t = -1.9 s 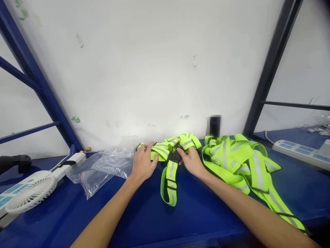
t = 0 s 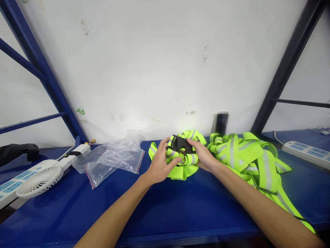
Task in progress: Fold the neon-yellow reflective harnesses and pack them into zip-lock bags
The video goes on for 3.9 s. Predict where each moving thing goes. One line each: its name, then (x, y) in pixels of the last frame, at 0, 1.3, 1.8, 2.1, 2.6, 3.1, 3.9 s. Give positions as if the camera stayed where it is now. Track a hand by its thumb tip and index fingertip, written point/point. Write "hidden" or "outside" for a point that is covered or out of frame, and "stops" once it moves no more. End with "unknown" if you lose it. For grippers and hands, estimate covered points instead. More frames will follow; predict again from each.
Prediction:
neon-yellow reflective harness: (178, 156) (184, 116) (172, 126) (174, 138) (182, 133) (180, 142) (181, 139)
left hand: (181, 157)/(176, 140) (169, 132)/(164, 115) (152, 129)/(156, 130) (157, 121)/(161, 116) (143, 142)/(178, 148) (182, 116)/(180, 115) (165, 103)/(160, 107)
right hand: (186, 139)/(182, 143) (200, 52)/(196, 67) (191, 81)/(190, 90) (181, 106)/(186, 103) (195, 102)/(190, 93) (184, 115)/(182, 104) (184, 110)/(173, 96)

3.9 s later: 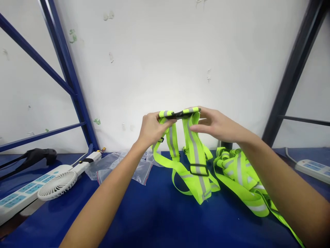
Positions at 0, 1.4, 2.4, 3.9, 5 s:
neon-yellow reflective harness: (190, 152) (188, 151) (190, 151) (186, 154) (187, 169)
right hand: (193, 127)/(182, 114) (190, 121)/(179, 111) (191, 125)/(184, 117) (190, 136)/(187, 126) (190, 154)/(184, 147)

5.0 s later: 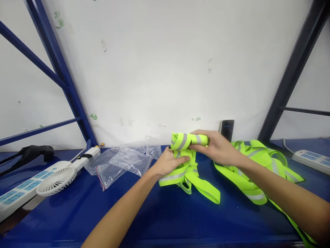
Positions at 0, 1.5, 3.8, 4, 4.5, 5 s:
neon-yellow reflective harness: (187, 162) (229, 82) (210, 120) (215, 120) (209, 129) (192, 152)
left hand: (191, 156)/(190, 150) (173, 151)/(178, 149) (156, 165)/(149, 143) (152, 162)/(144, 145) (165, 177)/(164, 150) (200, 168)/(204, 165)
right hand: (190, 146)/(184, 140) (239, 77)/(256, 54) (238, 99)/(246, 92) (245, 100)/(255, 95) (231, 107)/(240, 96) (202, 127)/(195, 115)

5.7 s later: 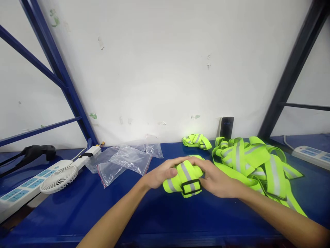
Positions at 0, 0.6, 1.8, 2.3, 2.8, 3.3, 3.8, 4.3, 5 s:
neon-yellow reflective harness: (185, 176) (180, 157) (171, 158) (174, 163) (176, 161) (180, 156) (187, 152) (188, 152) (188, 155)
left hand: (177, 168)/(191, 158) (185, 164)/(185, 156) (170, 155)/(167, 146) (159, 150)/(166, 149) (173, 159)/(174, 157) (175, 161)/(175, 157) (177, 159)/(175, 157) (173, 163)/(177, 161) (176, 171)/(177, 173)
right hand: (195, 178)/(189, 176) (189, 150)/(187, 144) (178, 168)/(177, 149) (174, 171)/(172, 157) (178, 170)/(176, 154) (179, 163)/(180, 146) (188, 153)/(184, 146) (188, 153)/(187, 145) (190, 159)/(185, 146)

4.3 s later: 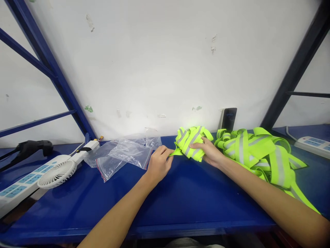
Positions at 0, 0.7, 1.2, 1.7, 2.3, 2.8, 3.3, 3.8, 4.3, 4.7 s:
neon-yellow reflective harness: (190, 145) (189, 148) (191, 146) (185, 153) (189, 144) (188, 141) (188, 151) (182, 151) (179, 155) (176, 163)
clear zip-lock bag: (153, 141) (153, 141) (153, 141) (153, 141) (155, 139) (163, 153) (164, 151) (157, 148) (158, 146) (160, 146)
left hand: (174, 156)/(178, 154) (177, 164)/(177, 165) (177, 158)/(175, 153) (171, 149)/(172, 141) (155, 123)/(151, 116) (166, 168)/(173, 159) (169, 164)/(170, 155) (164, 157)/(168, 159) (165, 155)/(167, 159) (165, 151)/(167, 154)
right hand: (189, 146)/(188, 137) (191, 151)/(186, 138) (194, 151)/(187, 140) (187, 157)/(184, 145) (191, 148)/(187, 134) (192, 149)/(191, 128) (195, 158)/(185, 142) (188, 158)/(180, 147) (191, 161)/(178, 154) (190, 167)/(173, 161)

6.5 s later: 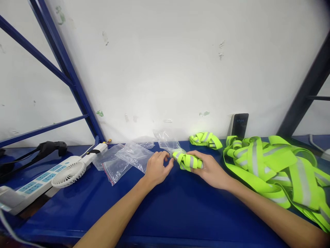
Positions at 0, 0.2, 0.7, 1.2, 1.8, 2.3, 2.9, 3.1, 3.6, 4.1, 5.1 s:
neon-yellow reflective harness: (188, 161) (188, 163) (186, 163) (186, 163) (183, 160) (182, 163) (183, 159) (178, 158) (186, 164) (186, 166) (188, 158)
clear zip-lock bag: (168, 144) (168, 144) (168, 144) (170, 145) (171, 141) (167, 142) (171, 142) (168, 142) (179, 141) (177, 142) (172, 141)
left hand: (172, 160)/(170, 160) (172, 160)/(168, 162) (171, 158)/(171, 153) (169, 156)/(171, 157) (177, 164)/(177, 167) (174, 161)/(174, 165) (180, 165)/(181, 170) (181, 168)/(182, 172) (173, 162)/(172, 161) (176, 163)/(173, 166) (175, 167)/(175, 171)
right hand: (193, 168)/(185, 158) (193, 170)/(185, 160) (194, 171)/(183, 160) (194, 170)/(182, 160) (195, 169)/(182, 154) (193, 170)/(180, 165) (191, 166)/(182, 151) (186, 166)/(179, 155) (186, 162)/(187, 156) (184, 165)/(183, 156) (188, 150)/(188, 146)

